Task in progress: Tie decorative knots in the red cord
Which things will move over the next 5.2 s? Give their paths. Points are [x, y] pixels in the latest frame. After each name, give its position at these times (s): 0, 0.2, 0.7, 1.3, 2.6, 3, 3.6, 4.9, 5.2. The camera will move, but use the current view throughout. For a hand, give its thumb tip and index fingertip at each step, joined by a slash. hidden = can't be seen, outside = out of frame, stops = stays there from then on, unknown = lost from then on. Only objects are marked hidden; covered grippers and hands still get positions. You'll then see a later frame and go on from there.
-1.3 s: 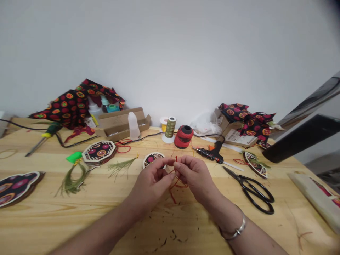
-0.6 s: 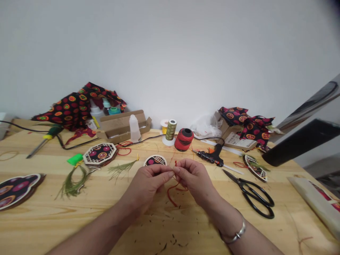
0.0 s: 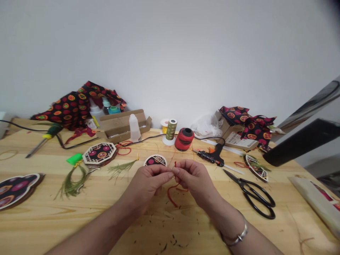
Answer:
red cord: [176, 178] [175, 175] [173, 173] [171, 171] [176, 176] [176, 176] [175, 175] [177, 174] [178, 175]
left hand: [175, 173]/[176, 176] [174, 169]/[173, 173] [170, 164]/[170, 168] [168, 165]/[167, 172] [174, 169]/[176, 173] [174, 170]/[175, 175] [173, 168]/[175, 174] [177, 176]/[177, 183] [177, 180]/[181, 187]
right hand: [172, 168]/[174, 172] [176, 162]/[173, 171] [176, 167]/[176, 174] [169, 191]/[165, 195] [175, 166]/[177, 171] [174, 167]/[177, 172] [173, 167]/[174, 171] [180, 164]/[179, 169] [177, 164]/[180, 169]

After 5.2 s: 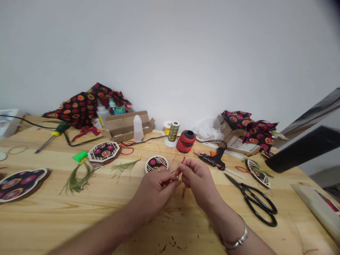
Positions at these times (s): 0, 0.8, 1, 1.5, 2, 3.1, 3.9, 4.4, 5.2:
red cord: [180, 176] [180, 179] [179, 179] [179, 179] [177, 176] [173, 172] [175, 177] stops
left hand: [178, 181]/[182, 188] [176, 177]/[176, 162] [177, 176]/[180, 168] [176, 173]/[179, 174] [175, 172]/[176, 174] [170, 166]/[169, 169] [176, 171]/[176, 175] [178, 173]/[179, 177] [177, 173]/[178, 178]
right hand: [179, 165]/[181, 170] [177, 168]/[179, 174] [176, 169]/[178, 175] [176, 169]/[178, 174] [177, 166]/[176, 173] [168, 192]/[167, 195] [176, 166]/[177, 170] [177, 166]/[178, 171] [177, 167]/[180, 173]

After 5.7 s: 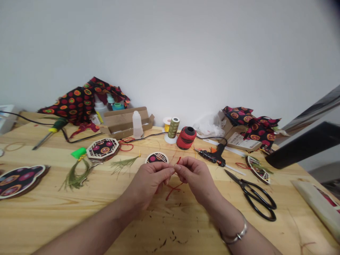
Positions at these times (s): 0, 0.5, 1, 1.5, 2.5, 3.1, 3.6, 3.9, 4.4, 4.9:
left hand: [176, 169]/[177, 174] [176, 168]/[174, 178] [176, 169]/[175, 177] [179, 178]/[183, 187] [176, 172]/[181, 161] [176, 170]/[180, 169] [176, 170]/[180, 172] [176, 167]/[177, 170] [171, 163]/[172, 166] [169, 162]/[168, 167]
right hand: [174, 166]/[178, 170] [177, 165]/[178, 171] [181, 163]/[180, 168] [181, 159]/[182, 167] [177, 164]/[179, 171] [176, 165]/[179, 171] [174, 166]/[177, 171] [176, 163]/[176, 169] [178, 165]/[179, 172] [170, 190]/[169, 194]

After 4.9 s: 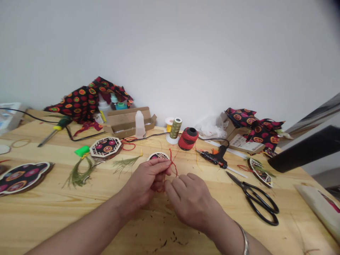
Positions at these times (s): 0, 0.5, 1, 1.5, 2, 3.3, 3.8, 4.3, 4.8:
red cord: [176, 171] [178, 173] [178, 174] [180, 174] [178, 174] [180, 173] [182, 176] stops
left hand: [172, 162]/[170, 167] [176, 166]/[176, 170] [178, 168]/[179, 172] [179, 169]/[179, 173] [178, 168]/[179, 173] [182, 174]/[179, 182] [182, 181]/[181, 188] [169, 161]/[169, 168] [180, 171]/[183, 168]
right hand: [172, 190]/[171, 195] [180, 161]/[177, 164] [177, 166]/[178, 167] [180, 163]/[181, 168] [178, 164]/[179, 170] [184, 161]/[184, 168] [185, 159]/[186, 166] [182, 161]/[186, 170] [180, 166]/[183, 173]

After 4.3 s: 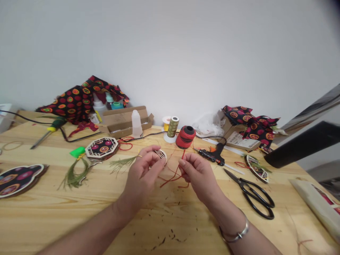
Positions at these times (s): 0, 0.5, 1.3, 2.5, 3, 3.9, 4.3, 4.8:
red cord: [177, 174] [178, 175] [177, 175] [172, 169] [170, 171] [176, 170] stops
left hand: [166, 159]/[166, 167] [177, 169]/[180, 166] [177, 169]/[178, 172] [169, 162]/[165, 166] [174, 166]/[173, 169] [176, 166]/[178, 171] [176, 166]/[177, 173] [176, 167]/[177, 174]
right hand: [179, 160]/[183, 168] [177, 164]/[180, 171] [175, 164]/[178, 171] [161, 201]/[164, 199] [174, 167]/[173, 166] [178, 160]/[176, 165] [179, 160]/[179, 167] [177, 161]/[179, 169]

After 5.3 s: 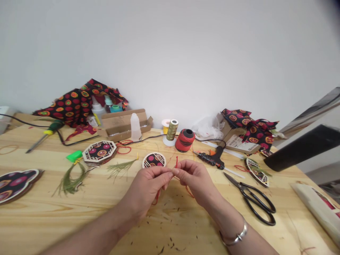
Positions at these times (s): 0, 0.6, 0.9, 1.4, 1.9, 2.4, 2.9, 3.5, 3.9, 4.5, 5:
red cord: [175, 175] [175, 174] [175, 173] [175, 173] [175, 173] [176, 173] [176, 172] [178, 174] [179, 173] [183, 169] [177, 178]
left hand: [173, 171]/[175, 178] [172, 170]/[174, 179] [172, 168]/[174, 179] [169, 174]/[172, 176] [172, 170]/[172, 180] [170, 169]/[172, 171] [173, 171]/[174, 176] [177, 178]/[178, 182] [176, 180]/[180, 182] [175, 185]/[178, 194] [175, 176]/[178, 165]
right hand: [172, 169]/[177, 173] [175, 167]/[179, 174] [177, 166]/[181, 173] [177, 166]/[180, 172] [178, 166]/[180, 172] [178, 165]/[181, 171] [179, 165]/[181, 172] [179, 164]/[181, 171] [180, 161]/[182, 170] [187, 157]/[190, 165] [174, 168]/[178, 176]

